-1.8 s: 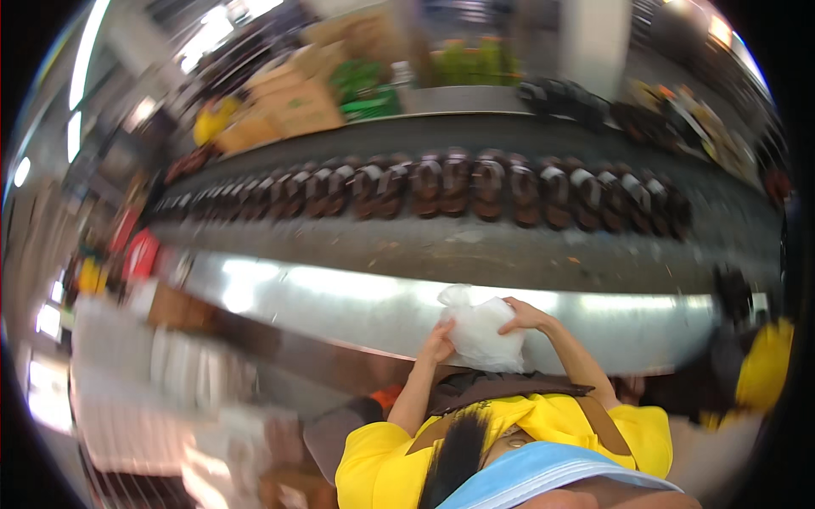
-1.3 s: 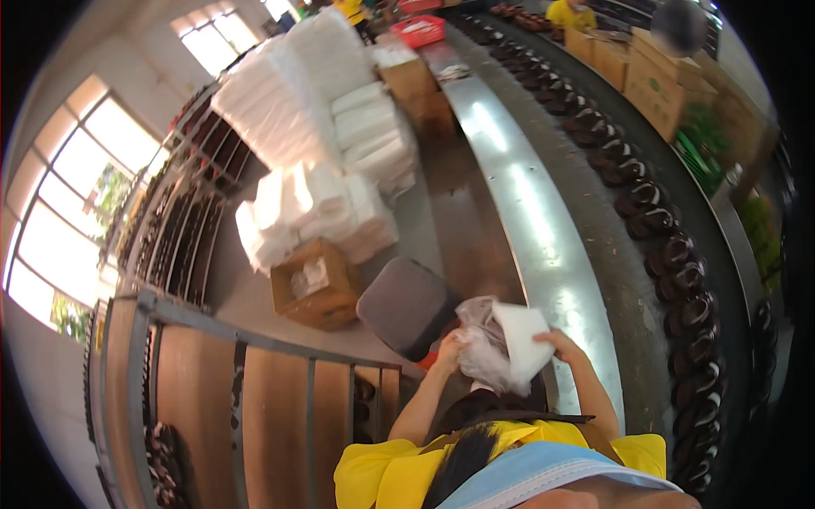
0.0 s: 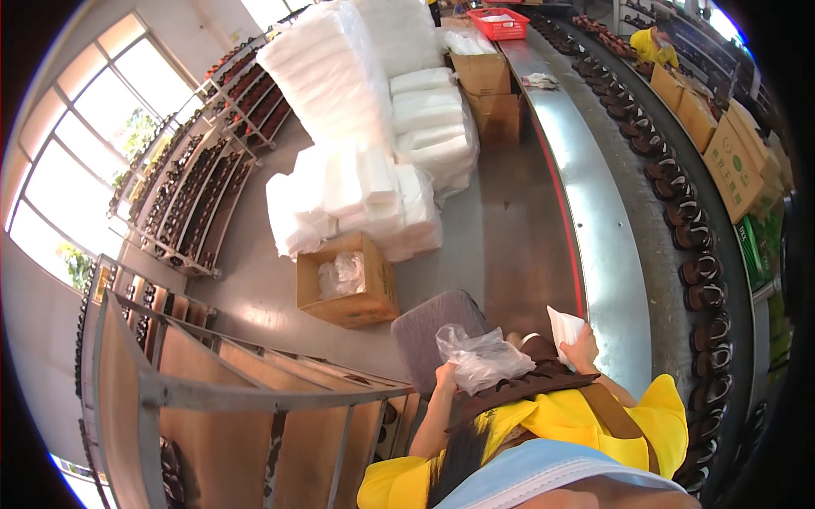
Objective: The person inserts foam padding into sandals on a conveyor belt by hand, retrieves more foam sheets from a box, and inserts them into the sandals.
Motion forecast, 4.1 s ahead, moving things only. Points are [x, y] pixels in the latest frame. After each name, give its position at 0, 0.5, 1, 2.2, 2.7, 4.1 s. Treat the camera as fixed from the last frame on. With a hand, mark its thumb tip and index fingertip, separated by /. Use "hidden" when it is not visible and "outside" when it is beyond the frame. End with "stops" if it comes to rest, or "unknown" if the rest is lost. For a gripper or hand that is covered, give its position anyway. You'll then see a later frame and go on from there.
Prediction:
stack of white foam sheets: [567, 335] [543, 237] [528, 214] [426, 158] [431, 154] [349, 205]
empty clear plastic bag: [483, 358] [502, 291] [479, 240] [338, 274] [346, 270] [346, 270]
plastic-wrapped pack of foam sheets: hidden hidden hidden hidden [349, 260] [460, 207]
left hand: [459, 362]/[463, 361] [486, 284]/[487, 286] [456, 249]/[460, 250] [327, 259]/[326, 280] [329, 260]/[332, 266] [459, 215]/[459, 217]
right hand: [566, 345]/[588, 326] [549, 238]/[561, 220] [529, 213]/[537, 199] [426, 153]/[432, 142] [431, 150]/[437, 138] [352, 192]/[329, 199]

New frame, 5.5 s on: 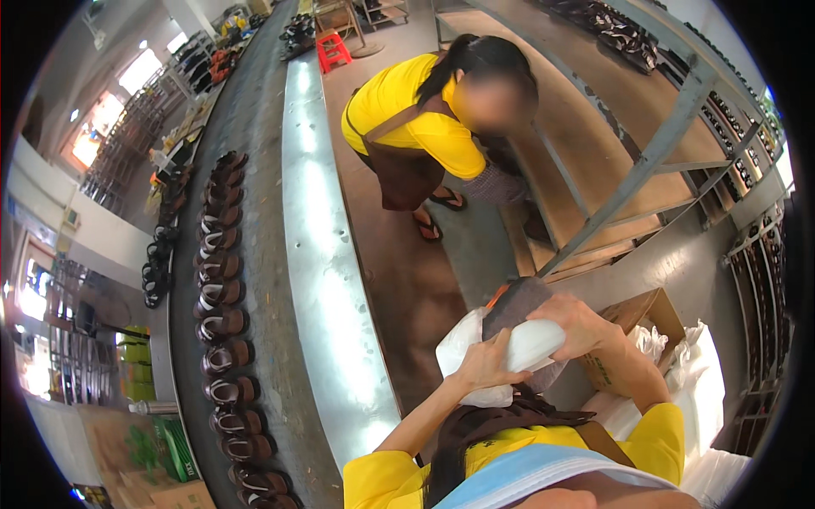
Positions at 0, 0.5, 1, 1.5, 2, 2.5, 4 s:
stack of white foam sheets: [532, 345] [557, 345] [389, 229] [252, 302] [282, 311] [256, 211] [573, 311]
plastic-wrapped pack of foam sheets: [469, 358] [476, 353] [503, 354] [443, 356] [435, 353] [486, 344] [681, 407]
left hand: [527, 376]/[510, 334] [542, 374]/[530, 330] [389, 292]/[411, 270] [266, 348]/[284, 311] [294, 343]/[308, 316] [275, 310]/[316, 247] [576, 315]/[569, 331]
right hand: [552, 351]/[535, 320] [575, 362]/[563, 324] [616, 302]/[616, 292] [530, 347]/[540, 295] [505, 372]/[508, 320] [523, 362]/[540, 326] [704, 453]/[704, 449]

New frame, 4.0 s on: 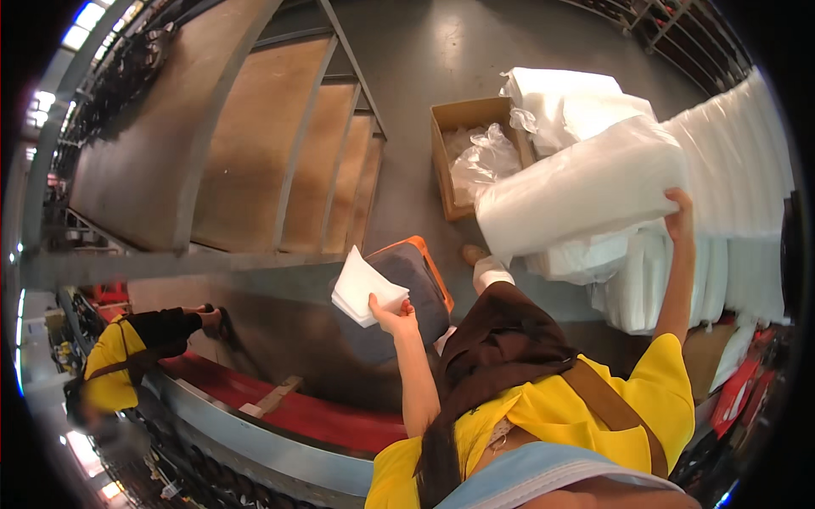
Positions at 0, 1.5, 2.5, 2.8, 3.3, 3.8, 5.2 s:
stack of white foam sheets: [367, 290] [432, 270] [434, 280] [425, 294] [416, 369] outside outside
plastic-wrapped pack of foam sheets: [579, 188] [502, 168] [487, 160] [489, 124] [418, 111] [383, 454] [444, 430]
left hand: [370, 295]/[389, 297] [441, 281]/[448, 286] [446, 290]/[451, 294] [438, 304]/[444, 304] [437, 370]/[433, 362] [545, 507]/[537, 505] outside
right hand: [666, 194]/[662, 188] [514, 147]/[517, 120] [472, 152]/[487, 129] [494, 96]/[498, 75] [518, 54]/[488, 44] [359, 444]/[348, 445] [335, 504]/outside

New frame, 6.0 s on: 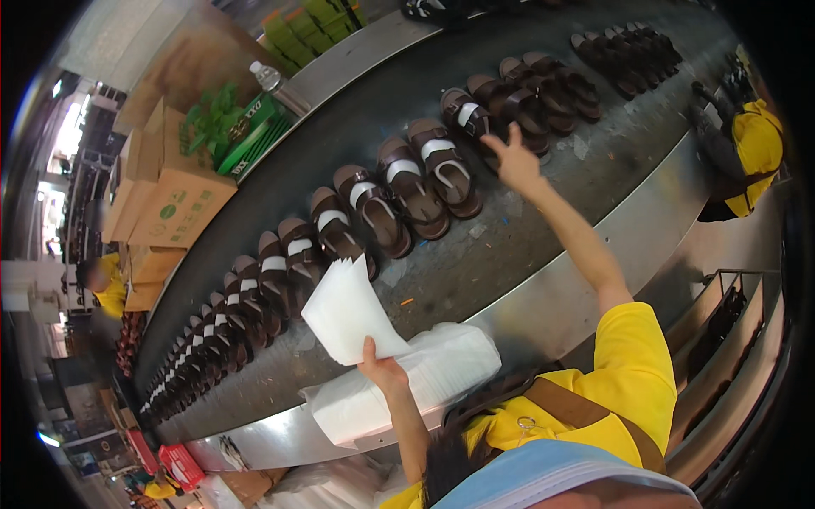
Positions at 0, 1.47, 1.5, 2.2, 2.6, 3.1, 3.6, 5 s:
stack of white foam sheets: [350, 313] [474, 193] [472, 193] [458, 190] [486, 164] [482, 155] [487, 154] [534, 191]
white foam insert: hidden hidden hidden hidden hidden [563, 104] [522, 91] [522, 91]
left hand: [367, 339]/[360, 329] [487, 219]/[464, 212] [485, 217]/[461, 211] [469, 208]/[444, 209] [502, 179]/[470, 184] [504, 169]/[468, 176] [502, 166]/[484, 166] [543, 212]/[529, 206]
right hand: [501, 172]/[486, 143] [511, 221]/[523, 168] [509, 226]/[521, 170] [512, 125]/[515, 120] [530, 180]/[531, 152] [562, 115]/[570, 109] [531, 123]/[529, 107] [576, 188]/[572, 166]

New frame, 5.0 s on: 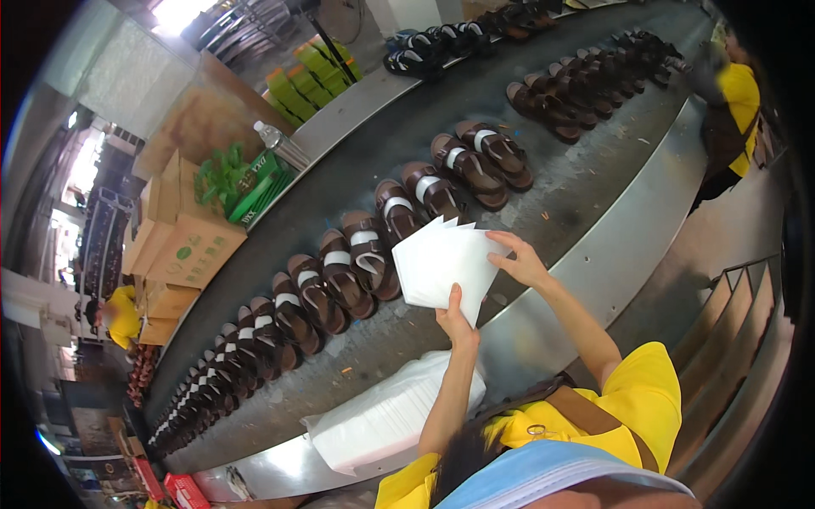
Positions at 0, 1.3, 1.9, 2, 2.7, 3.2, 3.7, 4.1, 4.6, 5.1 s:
stack of white foam sheets: [446, 266] [539, 150] [562, 133] [560, 132] [556, 129] [568, 122] [577, 114] [588, 100] [576, 104] [594, 102]
white foam insert: hidden hidden hidden hidden hidden [592, 85] [567, 80] stops
left hand: [453, 286]/[446, 280] [555, 155]/[546, 162] [570, 145]/[567, 148] [573, 142]/[568, 147] [568, 139]/[567, 145] [583, 130]/[581, 138] [588, 124]/[588, 132] [597, 113]/[601, 120] [591, 112]/[597, 121] [605, 110]/[608, 117]
right hand: [492, 257]/[489, 233] [547, 125]/[542, 112] [590, 146]/[579, 115] [591, 139]/[581, 114] [567, 115]/[559, 101] [595, 90]/[596, 90] [595, 109]/[588, 91] [612, 115]/[604, 93] [596, 84]/[596, 82] [612, 111]/[603, 96]

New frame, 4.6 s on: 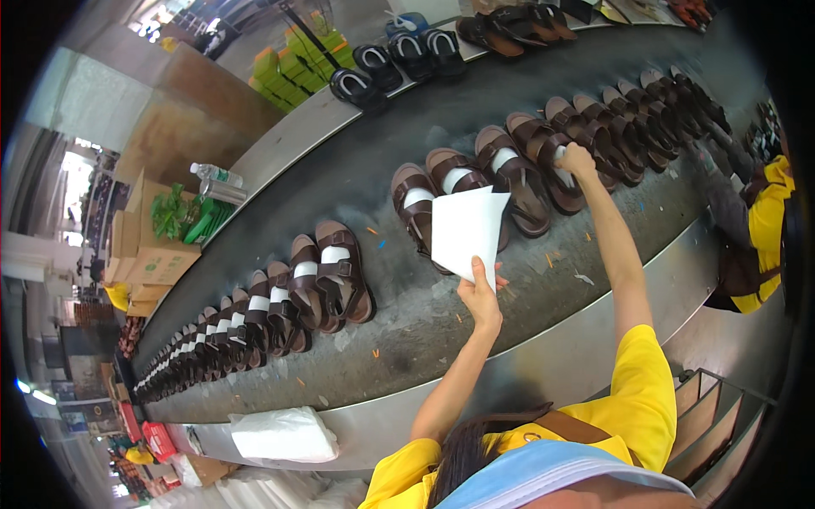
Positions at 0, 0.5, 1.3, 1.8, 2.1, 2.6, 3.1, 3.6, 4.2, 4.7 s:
stack of white foam sheets: [467, 233] [507, 231] [524, 217] [542, 212] [535, 204] [569, 201] hidden hidden hidden hidden
white foam insert: [562, 159] [543, 144] stops
white foam insert: hidden hidden hidden [570, 204] [626, 147] [605, 127] stops
white foam insert: hidden hidden hidden hidden hidden hidden [667, 122] [629, 111] [641, 123] [641, 123]
left hand: [481, 256]/[498, 262] [515, 253]/[522, 259] [523, 245]/[535, 255] [544, 238]/[556, 253] [531, 234]/[542, 241] [554, 223]/[562, 233] [573, 228]/[579, 233] [568, 219]/[575, 223] unknown
right hand: [574, 162]/[579, 154] [534, 252]/[541, 215] [602, 150]/[599, 146] [584, 215]/[588, 193] [634, 147]/[639, 146] [602, 175]/[599, 152] [664, 140]/[670, 132] [637, 129]/[631, 130] [592, 304]/[584, 293] [523, 412]/[519, 400]

